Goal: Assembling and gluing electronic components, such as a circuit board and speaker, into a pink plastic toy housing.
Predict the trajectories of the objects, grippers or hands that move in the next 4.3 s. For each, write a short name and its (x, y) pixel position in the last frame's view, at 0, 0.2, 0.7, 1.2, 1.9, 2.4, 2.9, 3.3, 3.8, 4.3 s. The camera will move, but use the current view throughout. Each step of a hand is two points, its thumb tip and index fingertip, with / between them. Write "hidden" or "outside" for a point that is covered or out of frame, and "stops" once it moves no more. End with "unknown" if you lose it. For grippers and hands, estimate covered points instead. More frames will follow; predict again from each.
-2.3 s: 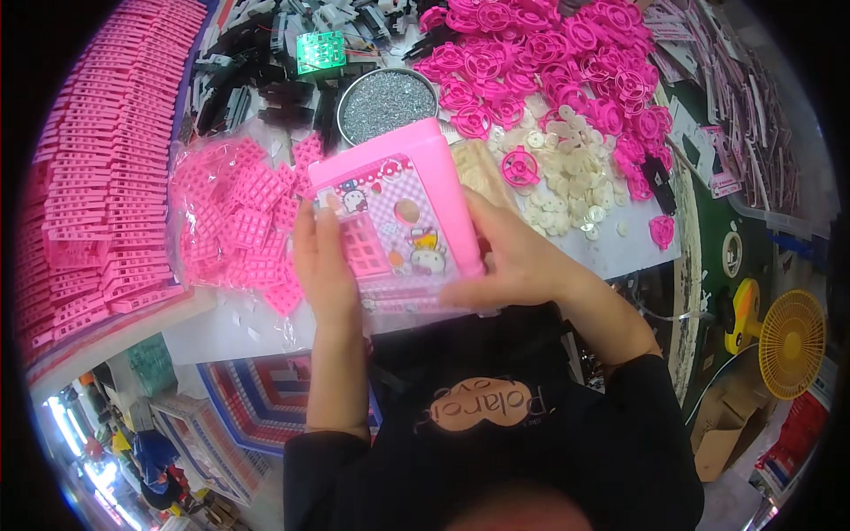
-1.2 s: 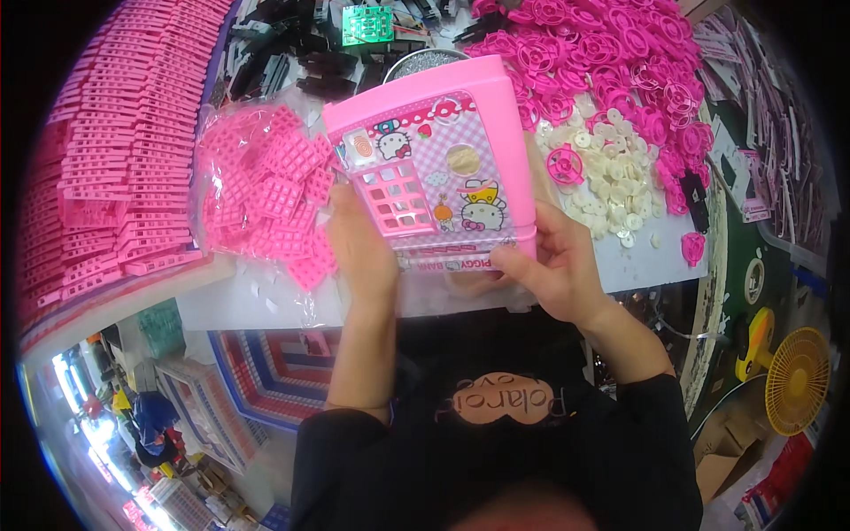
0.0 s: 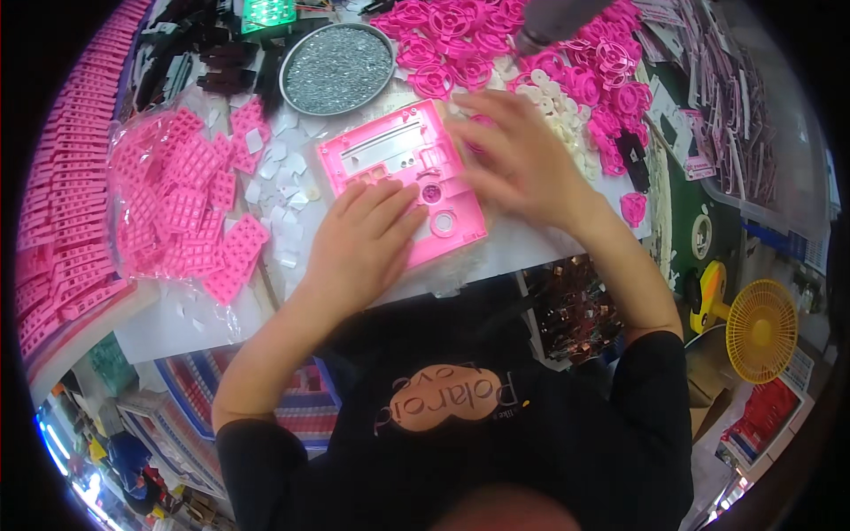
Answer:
gray electric screwdriver: (560, 16) (560, 16) (560, 16) (560, 16) (560, 16) outside outside outside (628, 133) (604, 140)
left hand: (400, 242)/(424, 210) (396, 239)/(419, 208) (434, 240)/(437, 223) (414, 244)/(413, 209) (390, 196)/(388, 171) (328, 52)/(317, 55) (341, 63)/(328, 72) (407, 205)/(407, 201) (435, 223)/(435, 215) (429, 222)/(422, 194)
right hand: (470, 168)/(459, 124) (510, 194)/(507, 178) (489, 208)/(484, 190) (440, 186)/(442, 171) (440, 181)/(435, 166) (445, 190)/(447, 174) (434, 184)/(434, 167) outside (498, 200)/(459, 67) (459, 171)/(461, 108)

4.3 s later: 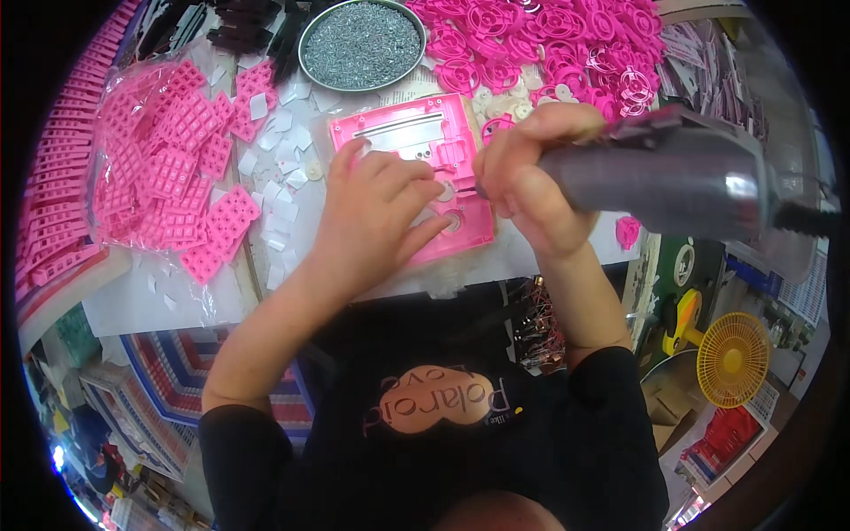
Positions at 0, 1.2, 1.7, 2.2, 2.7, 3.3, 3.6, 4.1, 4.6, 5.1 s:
gray electric screwdriver: (651, 177) (683, 67) outside stops
pink keypad button grid: hidden hidden (302, 209) (248, 182) (384, 186) (382, 188) stops
green and brown circuit board with wires: outside outside outside outside outside outside outside hidden (308, 123) (275, 169)
left hand: (437, 220)/(436, 191) (239, 125)/(241, 99) (308, 211)/(279, 196) (297, 241)/(293, 197) (276, 218)/(277, 191) (183, 30)/(178, 29) outside/(244, 4) unknown
right hand: (500, 175)/(518, 112) (588, 66)/(605, 15) (333, 194)/(306, 161) (267, 172)/(262, 140) (379, 169)/(378, 150) (393, 291)/(373, 192) (397, 286)/(375, 187) (409, 221)/(387, 135) (353, 116)/(327, 86) (422, 93)/(383, 85)

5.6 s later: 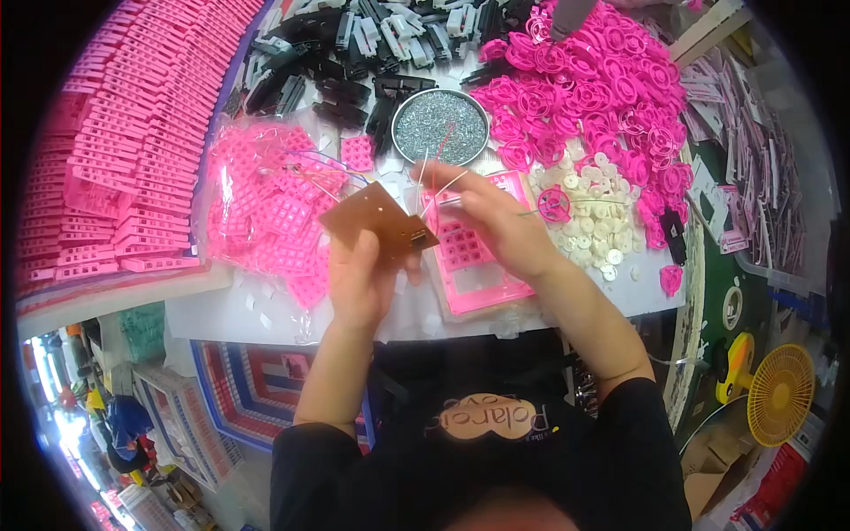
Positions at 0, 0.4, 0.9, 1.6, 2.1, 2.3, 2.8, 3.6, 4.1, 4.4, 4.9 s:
gray electric screwdriver: (574, 11) (574, 11) (574, 11) (574, 11) (574, 11) (574, 11) (574, 11) (626, 119) (603, 227) (600, 227) (569, 176)
green and brown circuit board with wires: (377, 224) (396, 261) (428, 253) (466, 245) (457, 239) (459, 238) (463, 240) stops
left hand: (359, 236)/(380, 202) (390, 271)/(397, 244) (501, 358)/(507, 335) (446, 315)/(446, 289) (469, 306)/(464, 263) (465, 304)/(464, 259) (434, 141)/(422, 137) (469, 233)/(469, 224) (478, 261)/(475, 255) (482, 262)/(476, 257) (470, 270)/(459, 269)
right hand: (456, 181)/(425, 184) (617, 224)/(604, 264) (523, 359)/(501, 311) (464, 229)/(449, 211) (478, 246)/(467, 205) (476, 287)/(465, 243) (482, 286)/(466, 245) (557, 155)/(537, 101) (558, 255)/(551, 192) (547, 257)/(544, 195) (481, 204)/(489, 175)

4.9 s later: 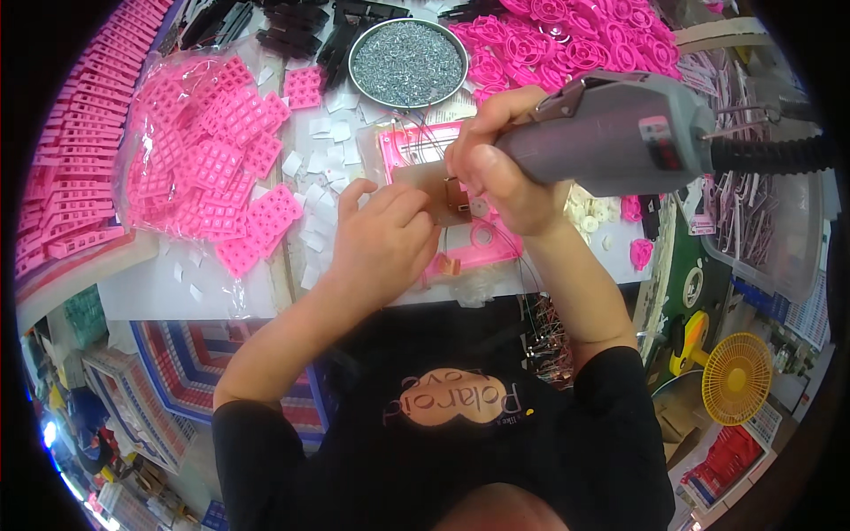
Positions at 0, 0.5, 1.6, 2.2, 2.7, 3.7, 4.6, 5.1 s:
gray electric screwdriver: (591, 139) (599, 138) (584, 216) (606, 223) (587, 215) (575, 66) hidden hidden
left hand: (432, 230)/(420, 230) (427, 220)/(430, 214) (396, 55)/(386, 61) (420, 235)/(419, 230) (418, 233)/(404, 225) (381, 237)/(364, 229) (421, 226)/(423, 221) (409, 217)/(409, 196)
right hand: (466, 156)/(479, 121) (463, 159)/(462, 120) (453, 240)/(456, 198) (468, 253)/(460, 193) (440, 239)/(437, 186) (408, 124)/(411, 78) (442, 215)/(429, 200) (451, 205)/(440, 190)

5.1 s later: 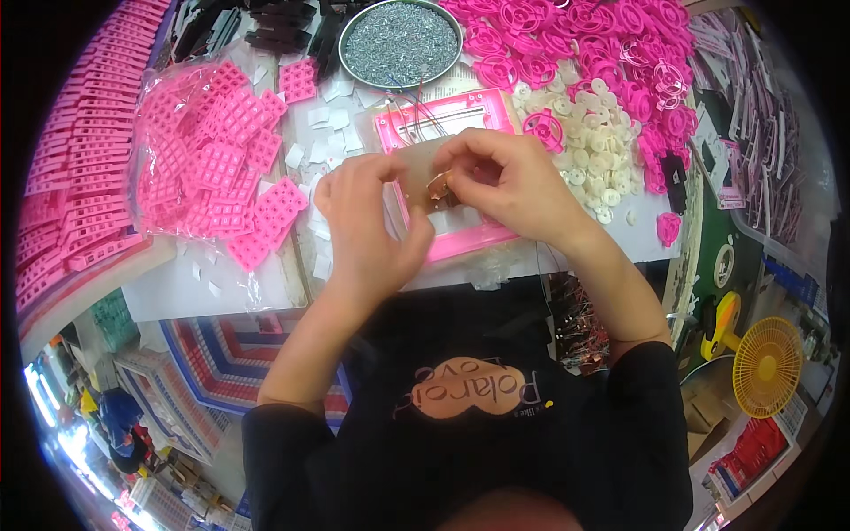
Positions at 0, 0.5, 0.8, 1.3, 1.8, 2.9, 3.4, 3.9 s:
left hand: (413, 198)/(410, 176) (423, 205)/(416, 197) (429, 209)/(424, 200) (434, 206)/(428, 200) (417, 201)/(417, 192) (372, 152)/(356, 126) (367, 202)/(361, 211) (433, 206)/(426, 199)
right hand: (456, 182)/(444, 167) (453, 188)/(446, 171) (453, 183)/(443, 172) (457, 211)/(453, 194) (450, 223)/(444, 209) (476, 252)/(454, 232) (452, 254)/(437, 224) (469, 245)/(461, 227)

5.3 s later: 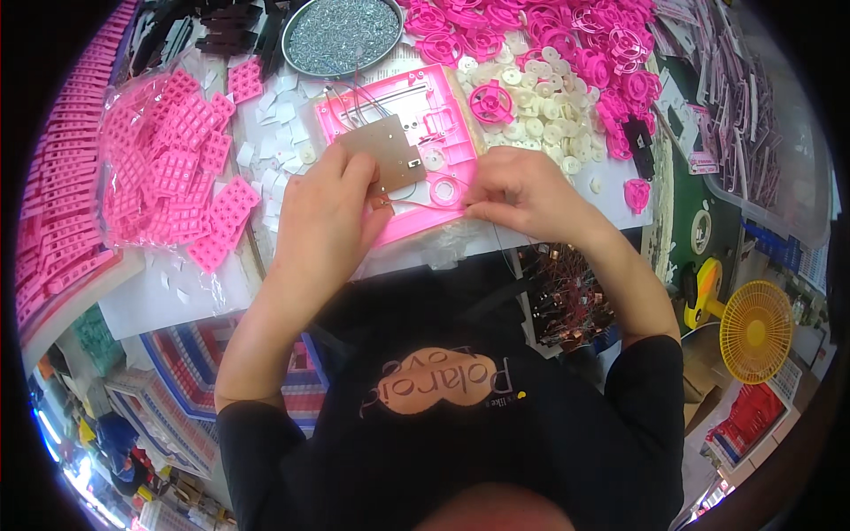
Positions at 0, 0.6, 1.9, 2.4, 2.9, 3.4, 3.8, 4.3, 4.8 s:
left hand: (376, 210)/(371, 173) (446, 248)/(468, 212) (327, 109)/(327, 76) (334, 121)/(323, 85) (327, 112)/(315, 92) (329, 107)/(315, 97) (337, 111)/(327, 101) (332, 108)/(323, 96) (383, 113)/(380, 107)
right hand: (472, 212)/(475, 201) (510, 233)/(482, 199) (395, 96)/(404, 93) (400, 171)/(395, 164) (405, 89)/(398, 77) (366, 202)/(357, 193) (370, 95)/(360, 85) (367, 183)/(367, 173) (365, 228)/(357, 212)

